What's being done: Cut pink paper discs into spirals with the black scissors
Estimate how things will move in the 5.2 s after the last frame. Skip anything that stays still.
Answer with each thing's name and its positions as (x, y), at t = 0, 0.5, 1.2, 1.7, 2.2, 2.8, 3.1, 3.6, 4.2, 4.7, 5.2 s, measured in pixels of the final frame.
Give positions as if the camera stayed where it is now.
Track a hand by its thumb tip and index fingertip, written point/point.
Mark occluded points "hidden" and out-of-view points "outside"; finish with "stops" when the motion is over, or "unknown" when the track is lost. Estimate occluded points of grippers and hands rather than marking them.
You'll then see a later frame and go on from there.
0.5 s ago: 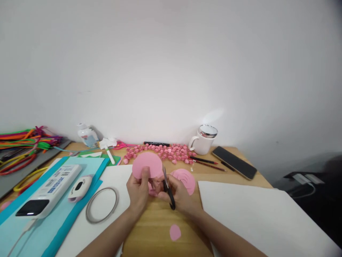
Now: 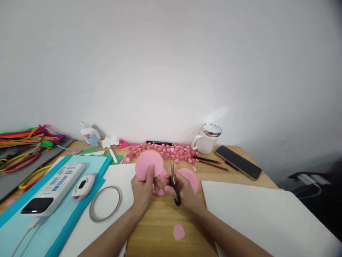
pink paper disc: (149, 165) (152, 166) (152, 170) (154, 169) (154, 170) (156, 171) (155, 170) (156, 169) (157, 168) (157, 168) (158, 165)
black scissors: (174, 184) (178, 180) (170, 190) (171, 189) (171, 190) (173, 190) (173, 189) stops
left hand: (155, 168)/(159, 183) (157, 169)/(161, 184) (160, 172)/(159, 184) (162, 172)/(161, 185) (161, 173)/(159, 183) (162, 175)/(158, 179) (162, 174)/(158, 175) (163, 174)/(159, 186) (166, 174)/(160, 187) (167, 175)/(162, 182) (164, 172)/(161, 192)
right hand: (163, 187)/(166, 180) (167, 182)/(170, 179) (160, 200)/(163, 188) (162, 198)/(167, 192) (161, 197)/(165, 192) (161, 198)/(166, 190) (162, 196)/(165, 190) (161, 196)/(165, 191) (162, 196)/(165, 188) stops

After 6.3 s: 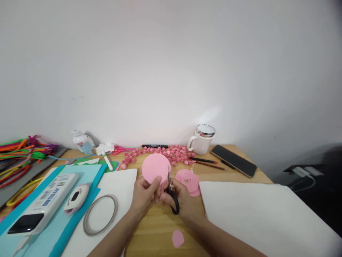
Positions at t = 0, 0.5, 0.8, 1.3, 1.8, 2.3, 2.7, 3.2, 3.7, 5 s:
right hand: (159, 198)/(165, 194) (159, 198)/(163, 187) (160, 195)/(164, 188) (161, 195)/(166, 190) (158, 198)/(164, 191) (160, 195)/(163, 187) (161, 195)/(165, 188) (159, 196)/(164, 192) stops

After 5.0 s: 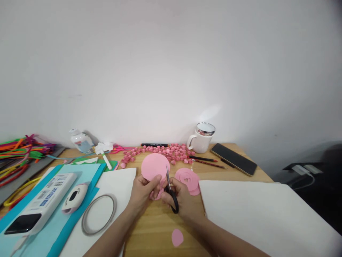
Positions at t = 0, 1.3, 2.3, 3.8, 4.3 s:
left hand: (162, 176)/(157, 189) (159, 176)/(158, 183) (164, 179)/(157, 193) (162, 177)/(158, 186) (158, 174)/(156, 181)
right hand: (159, 196)/(163, 191) (160, 194)/(163, 189) (159, 196)/(165, 188) (160, 194)/(166, 184) (159, 195)/(164, 186)

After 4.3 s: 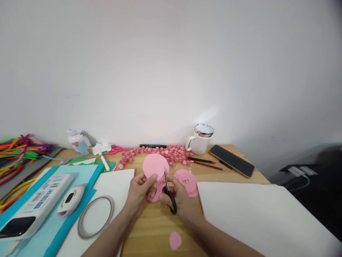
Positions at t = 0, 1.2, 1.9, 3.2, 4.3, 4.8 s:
left hand: (157, 175)/(154, 183) (161, 179)/(155, 193) (160, 180)/(154, 191) (159, 177)/(154, 191) (160, 179)/(155, 189) (161, 179)/(158, 192)

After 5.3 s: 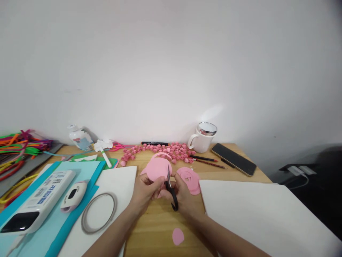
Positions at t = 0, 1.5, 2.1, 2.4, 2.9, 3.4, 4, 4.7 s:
left hand: (165, 177)/(159, 190) (165, 177)/(160, 187) (163, 176)/(158, 185) (162, 174)/(158, 183) (163, 175)/(157, 185) (162, 175)/(157, 184) (161, 173)/(158, 181) (163, 175)/(159, 184)
right hand: (159, 192)/(165, 178) (160, 194)/(164, 181) (161, 193)/(165, 186) (159, 197)/(164, 188) (160, 195)/(165, 184) (160, 194)/(164, 186) (159, 195)/(163, 188) (160, 194)/(165, 184)

